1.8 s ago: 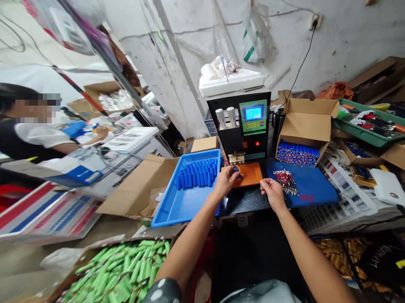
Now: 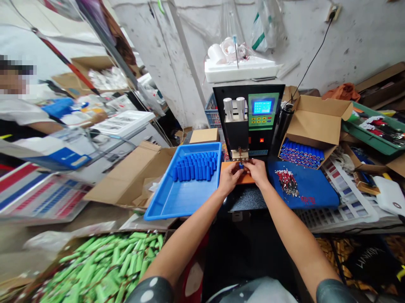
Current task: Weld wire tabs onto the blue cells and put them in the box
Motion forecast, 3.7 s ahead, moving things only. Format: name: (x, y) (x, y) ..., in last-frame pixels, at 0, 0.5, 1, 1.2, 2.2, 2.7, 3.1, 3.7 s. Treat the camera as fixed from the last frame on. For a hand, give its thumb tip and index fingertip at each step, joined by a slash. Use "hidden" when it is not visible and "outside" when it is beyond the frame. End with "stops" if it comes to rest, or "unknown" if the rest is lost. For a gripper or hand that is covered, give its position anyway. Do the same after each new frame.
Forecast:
left hand: (244, 170)/(245, 165) (244, 170)/(245, 166) (243, 170)/(245, 165) (244, 170)/(245, 164) (239, 170)/(239, 165) (241, 175)/(242, 178) (239, 176)/(241, 177) (243, 174)/(245, 168)
right hand: (242, 161)/(244, 166) (242, 161)/(244, 166) (242, 161)/(243, 165) (242, 161)/(243, 165) (241, 170)/(245, 176) (242, 171)/(247, 176) (243, 172)/(246, 177) (249, 165)/(252, 170)

